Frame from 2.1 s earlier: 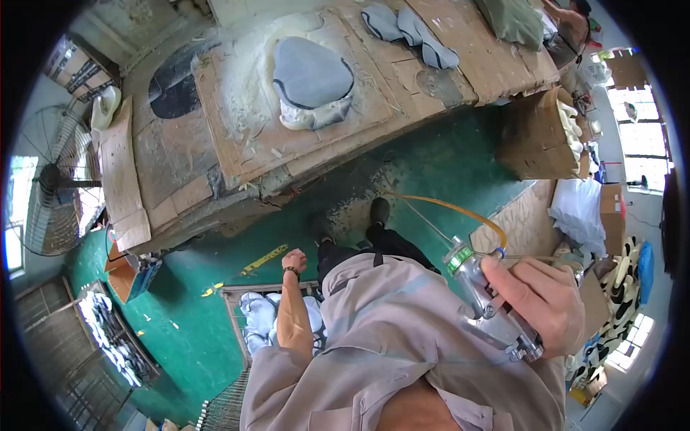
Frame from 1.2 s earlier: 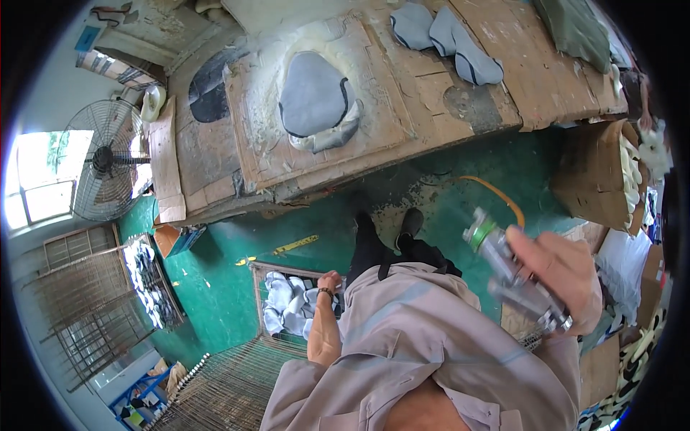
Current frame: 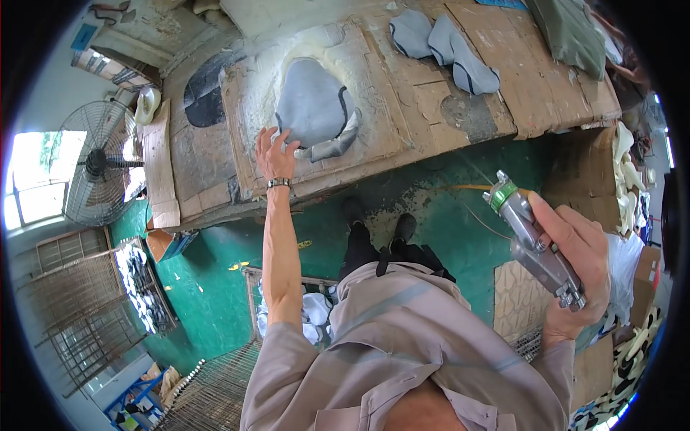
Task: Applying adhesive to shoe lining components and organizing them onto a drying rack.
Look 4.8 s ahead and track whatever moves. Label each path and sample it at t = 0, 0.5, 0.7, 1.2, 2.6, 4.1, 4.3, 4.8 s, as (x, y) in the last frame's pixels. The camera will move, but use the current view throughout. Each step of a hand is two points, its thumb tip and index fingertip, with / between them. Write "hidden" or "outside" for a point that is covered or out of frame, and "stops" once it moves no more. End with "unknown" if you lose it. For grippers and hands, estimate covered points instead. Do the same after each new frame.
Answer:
metal spray gun with green collar: (534, 242) (530, 271) (520, 283) (526, 277) (564, 280) (261, 346) (244, 351) (222, 365)
grey shoe lining with black trim: (313, 102) (313, 101) (311, 101) (350, 37) (444, 106) stops
left hand: (296, 144)/(289, 133) (287, 123)/(283, 121) (282, 117)/(277, 115) (321, 18)/(315, 15) (329, 293)/(329, 291) (300, 269)/(300, 266) (303, 269)/(304, 267) (305, 270)/(306, 268)
right hand: (523, 257)/(537, 193) (533, 295)/(533, 238) (522, 297)/(524, 243) (527, 297)/(537, 246) (557, 296)/(571, 251) (283, 363)/(235, 313) (263, 364)/(219, 324) (240, 377)/(197, 343)

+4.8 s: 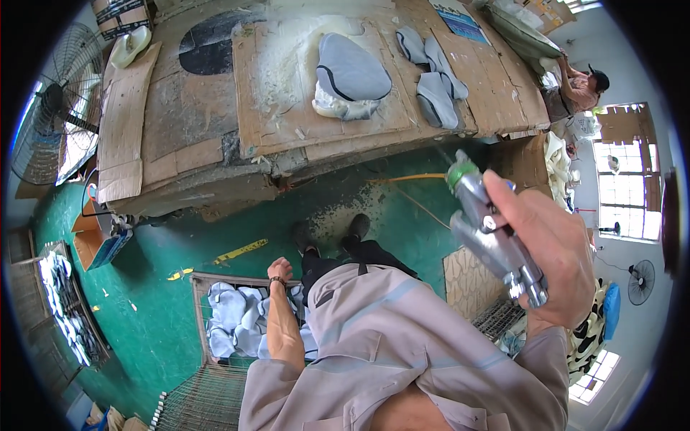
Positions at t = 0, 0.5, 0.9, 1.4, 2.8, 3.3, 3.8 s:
metal spray gun with green collar: (491, 228) (501, 272) (544, 226) (546, 224) (556, 165) (562, 179) (563, 177)
grey shoe lining with black trim: (351, 68) (351, 68) (351, 68) (357, 66) (374, 64) stops
left hand: (286, 258)/(284, 257) (290, 258)/(288, 256) (326, 113)/(318, 104) (340, 76)/(329, 70) (299, 280)/(292, 275) (288, 212)/(283, 209) (327, 97)/(323, 83)
right hand: (498, 246)/(494, 176) (510, 274)/(508, 225) (542, 239)/(546, 194) (543, 234)/(546, 195) (561, 183)/(560, 146) (559, 194)/(560, 153) (565, 197)/(565, 158)

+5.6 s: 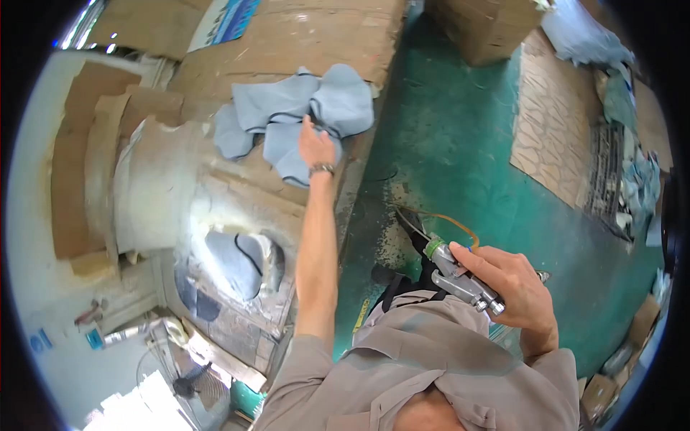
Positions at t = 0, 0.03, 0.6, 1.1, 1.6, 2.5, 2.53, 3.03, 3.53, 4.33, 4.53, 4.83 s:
metal spray gun with green collar: (461, 278) (457, 278) (369, 340) (298, 401) (270, 427) outside outside outside (356, 413) (313, 381) (330, 403) (322, 416)
left hand: (325, 131)/(312, 119) (329, 141)/(317, 127) (377, 337)/(378, 336) (366, 324)/(363, 320) (364, 326)/(363, 322) (372, 335)/(371, 329) (373, 334)/(372, 329) (373, 334)/(372, 329) (371, 330)/(369, 326) (370, 329)/(369, 326) (372, 332)/(371, 327) (345, 323)/(342, 319)
right hand: (474, 290)/(460, 246) (471, 291)/(455, 246) (398, 348)/(332, 318) (318, 406)/(266, 381) outside/(247, 411) outside outside outside (375, 413)/(327, 398) (325, 392)/(290, 358) (332, 416)/(315, 375) (334, 422)/(301, 398)

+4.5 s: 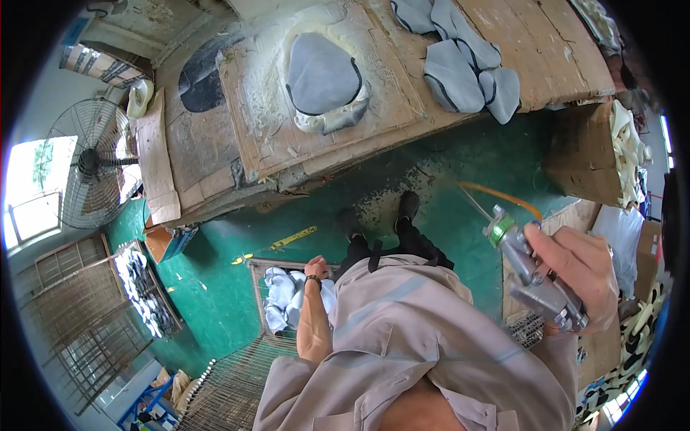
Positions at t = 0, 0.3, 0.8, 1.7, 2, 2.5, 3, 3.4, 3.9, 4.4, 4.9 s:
metal spray gun with green collar: (533, 274) (512, 292) (561, 262) (579, 240) (569, 248) (573, 243) (533, 272) (481, 296) (299, 352) (244, 366) (324, 383)
grey shoe lining with black trim: (321, 73) (321, 73) (321, 73) (360, 22) (426, 30) (439, 53) stops
left hand: (327, 255)/(328, 249) (320, 226)/(319, 220) (307, 106)/(299, 92) (341, 16)/(333, 10) (421, 61)/(411, 48) (370, 202)/(368, 195) (332, 258)/(335, 254) (323, 240)/(323, 237) (323, 250)/(324, 246) stops
right hand: (540, 290)/(541, 226) (508, 310)/(520, 245) (556, 262)/(575, 201) (575, 273)/(584, 209) (565, 268)/(577, 216) (565, 279)/(579, 206) (526, 304)/(544, 219) (466, 322)/(498, 228) (294, 364)/(300, 297) (263, 378)/(213, 336) (348, 392)/(310, 359)

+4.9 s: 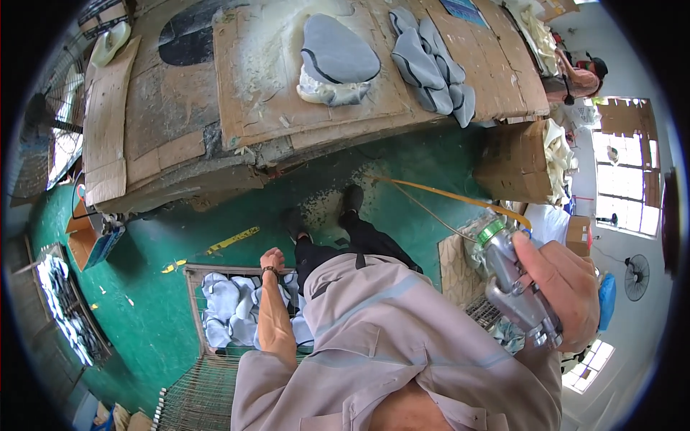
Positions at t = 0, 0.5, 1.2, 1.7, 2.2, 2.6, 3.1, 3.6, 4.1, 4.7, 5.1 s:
metal spray gun with green collar: (514, 280) (558, 210) (564, 169) (568, 150) (570, 149) (569, 181) (569, 165) (569, 168) (502, 168) (413, 134) (420, 114)
grey shoe lining with black trim: (339, 50) (339, 50) (339, 50) (339, 50) (339, 50) (339, 50) (339, 50) (351, 46) outside (182, 17) (188, 38)
left hand: (278, 249)/(278, 247) (288, 139)/(281, 134) (325, 73)/(309, 64) (287, 160)/(277, 154) (291, 262)/(288, 266) (278, 180)/(272, 173) (320, 74)/(318, 60) (332, 53)/(330, 45) outside (156, 27)/(153, 19) (186, 86)/(178, 67)
right hand: (523, 284)/(528, 233) (555, 225)/(563, 180) (562, 184)/(565, 147) (576, 150)/(559, 134) (582, 154)/(561, 134) (560, 182)/(562, 143) (562, 181)/(568, 143) (566, 179)/(567, 145) (509, 192)/(503, 149) (430, 153)/(414, 110) (430, 134)/(415, 88)

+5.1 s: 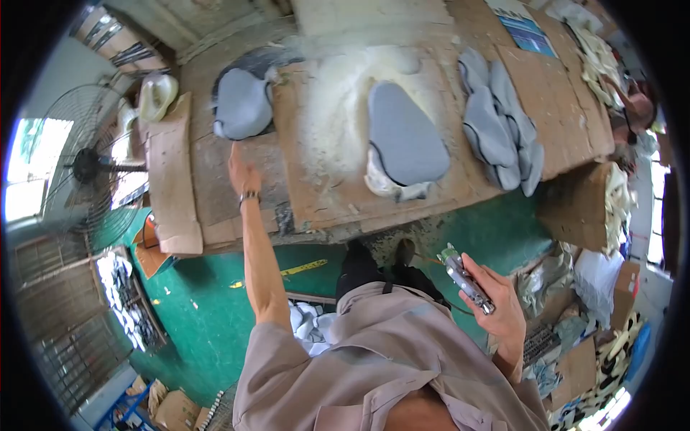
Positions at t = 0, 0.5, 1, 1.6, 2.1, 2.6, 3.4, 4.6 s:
metal spray gun with green collar: (466, 280) (557, 318) (574, 333) (522, 388) outside (465, 430) (577, 328) (593, 295)
left hand: (245, 166)/(232, 147) (333, 307)/(334, 304) (348, 306)/(345, 301) (333, 296)/(331, 291) (329, 300)/(329, 294) (330, 296)/(329, 291) (389, 170)/(378, 155) (346, 283)/(341, 278)
right hand: (471, 295)/(468, 254) (558, 326)/(568, 291) (567, 342)/(583, 313) (523, 391)/(539, 368) outside/(452, 428) (473, 430)/(477, 416) (574, 338)/(589, 309) (596, 305)/(593, 273)

